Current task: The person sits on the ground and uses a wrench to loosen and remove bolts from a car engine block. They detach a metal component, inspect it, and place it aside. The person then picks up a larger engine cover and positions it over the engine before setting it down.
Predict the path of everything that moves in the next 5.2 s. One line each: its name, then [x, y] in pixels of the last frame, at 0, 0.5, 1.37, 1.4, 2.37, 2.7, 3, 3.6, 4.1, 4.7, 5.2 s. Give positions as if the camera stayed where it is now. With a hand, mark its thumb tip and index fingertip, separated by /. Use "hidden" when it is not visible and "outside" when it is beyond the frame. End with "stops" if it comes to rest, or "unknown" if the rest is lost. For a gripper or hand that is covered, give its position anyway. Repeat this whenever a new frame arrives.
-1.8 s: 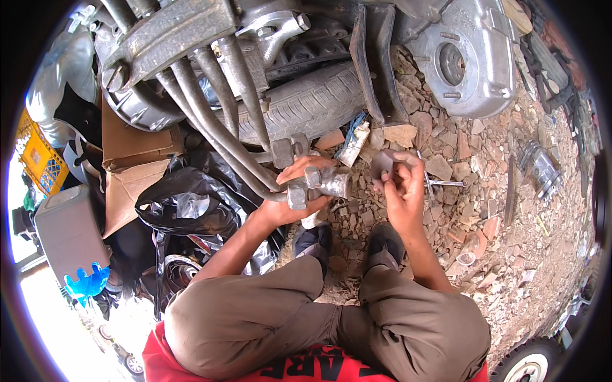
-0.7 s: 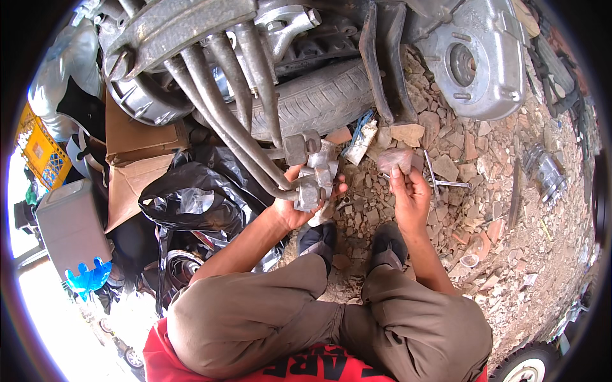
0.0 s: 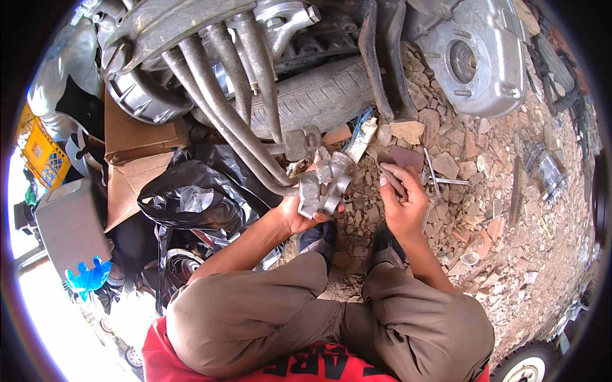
cast metal pipe housing: [331, 183] [324, 199] [324, 201] [323, 200] [326, 176] [333, 183] [331, 180] [328, 179] [323, 188] stops
folded piece of sandpaper: [393, 180] [356, 175] [354, 173] [355, 171] [382, 178] [380, 173] [378, 169] [374, 161] hidden hidden hidden
left hand: [316, 160]/[344, 174] [312, 167]/[335, 175] [315, 169]/[335, 173] [314, 168]/[334, 174] [311, 149]/[342, 165] [316, 165]/[337, 166] [313, 167]/[334, 172] [315, 162]/[335, 171] [314, 165]/[332, 165] [318, 163]/[331, 160] [319, 163]/[331, 159]
right hand: [384, 182]/[385, 168] [356, 210]/[339, 178] [355, 202]/[334, 183] [356, 201]/[334, 182] [382, 187]/[383, 172] [340, 206]/[322, 191] [344, 201]/[323, 186] [386, 172]/[372, 151] [328, 215]/[320, 179] [320, 202]/[318, 175] [321, 204]/[322, 174]

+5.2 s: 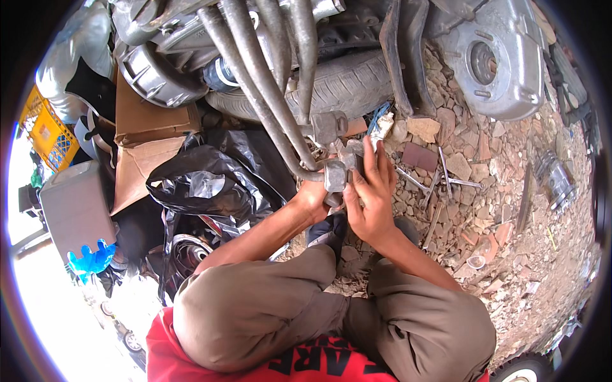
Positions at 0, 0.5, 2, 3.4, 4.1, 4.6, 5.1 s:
cast metal pipe housing: [344, 176] [342, 187] [346, 168] [341, 172] [351, 186] [350, 192] [337, 195]
folded piece of sandpaper: hidden [366, 162] [381, 184] [404, 174] [379, 196] [391, 176] [410, 169]
left hand: [339, 152]/[351, 150] [337, 158]/[358, 174] [331, 144]/[358, 158] [325, 145]/[354, 161] [339, 171]/[361, 168] [328, 180]/[354, 182] [319, 195]/[343, 192]
right hand: [339, 193]/[342, 163] [365, 168]/[362, 158] [373, 184]/[375, 164] [396, 178]/[399, 162] [390, 196]/[384, 191] [401, 196]/[395, 185] [411, 184]/[410, 171]

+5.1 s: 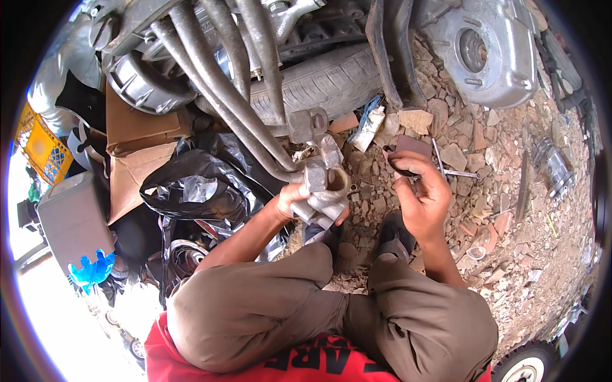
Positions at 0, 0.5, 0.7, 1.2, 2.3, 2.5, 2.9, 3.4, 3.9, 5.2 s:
cast metal pipe housing: [325, 196] [342, 198] [345, 184] [335, 182] [349, 185] [355, 181] [376, 185] stops
folded piece of sandpaper: [398, 164] [403, 165] [397, 168] [353, 180] [395, 179] [393, 186] hidden hidden hidden hidden
left hand: [305, 197]/[331, 192] [342, 219]/[342, 188] [338, 199]/[339, 175] [336, 197]/[338, 176] [354, 201]/[345, 177] [358, 178]/[348, 155] [157, 61]/[279, 35] outside/[314, 67] outside/[324, 86] [321, 35]/[294, 78]
right hand: [400, 179]/[398, 166] [405, 177]/[401, 162] [399, 176]/[394, 159] [380, 195]/[369, 185] [409, 184]/[409, 162] [419, 163]/[429, 143] [482, 76]/[530, 77] [480, 64]/[515, 71] [481, 66]/[514, 70] [493, 91]/[508, 65]

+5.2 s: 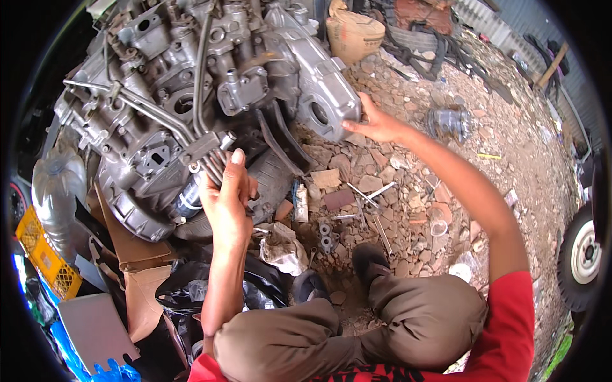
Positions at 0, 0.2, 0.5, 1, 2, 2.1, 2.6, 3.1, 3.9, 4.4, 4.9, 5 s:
steel wrench: [381, 191] [381, 191] [381, 191] [381, 191] [381, 191] [381, 191] [381, 191] [381, 191] [393, 162] [378, 163] stops
long combination wrench: [382, 234] [382, 234] [382, 234] [382, 234] [382, 234] [382, 234] [382, 234] [382, 234] [382, 234] [382, 234] [362, 206] [359, 207]
left hand: [238, 154]/[236, 171] [238, 153]/[235, 169] [244, 148]/[241, 172] [238, 144]/[236, 168] [214, 178]/[209, 193] [226, 190]/[218, 222] [328, 116]/[294, 119] [351, 101]/[307, 105] [360, 113]/[306, 110] [359, 114]/[306, 112] [364, 110]/[316, 109] [364, 110]/[318, 108]
right hand: [342, 124]/[351, 98] [334, 101]/[353, 86] [323, 98]/[338, 90] [321, 98]/[338, 86] [315, 105]/[318, 104] [312, 107]/[314, 107] [319, 102]/[317, 106] [368, 126]/[362, 129] [394, 169]/[394, 165] [380, 187]/[379, 181] [360, 222]/[366, 210] [356, 225]/[362, 209]

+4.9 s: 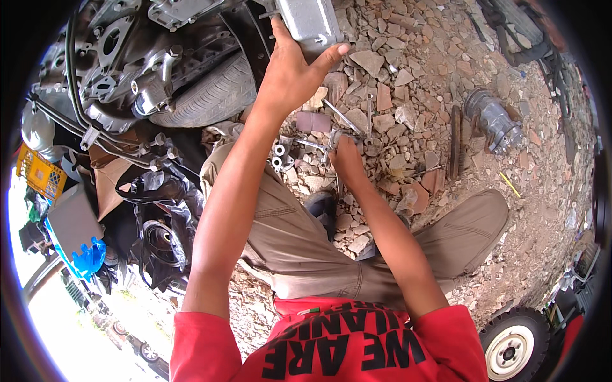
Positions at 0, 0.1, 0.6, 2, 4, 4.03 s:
long combination wrench: [334, 141] [332, 140] [333, 136] [418, 90] stops
steel ring wrench: [312, 144] [312, 144] [312, 144] [301, 142] [375, 92] [375, 92]
left hand: [351, 51]/[290, 25] [351, 51]/[291, 25] [349, 50]/[275, 22] [350, 50]/[273, 23] [343, 47]/[291, 20] [342, 47]/[290, 19]
right hand: [328, 154]/[341, 145] [323, 154]/[339, 141] [328, 151]/[325, 140] [323, 150]/[322, 145] [398, 200]/[407, 197] [398, 199]/[405, 196]

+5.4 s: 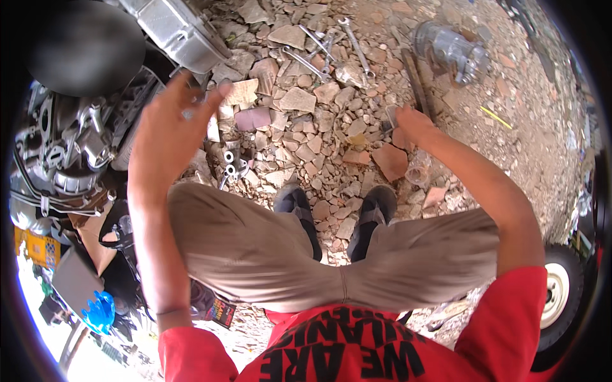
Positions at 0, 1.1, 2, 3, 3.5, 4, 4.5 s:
small thin wrench: [390, 118] [389, 122] [393, 120] [400, 110] [403, 115] [400, 115] [394, 114]
flat tan stone shard: [356, 140] [332, 130] hidden [310, 109] [310, 109] [310, 109] hidden
small gray stone: hidden [361, 131] [361, 131] [361, 131] [361, 128] [345, 98] [345, 96]
left hand: [231, 88]/[191, 74] [316, 125]/[314, 119] [332, 108]/[331, 99] [353, 135]/[349, 120] [356, 138]/[352, 125] [337, 98]/[335, 97] [324, 92]/[321, 86]

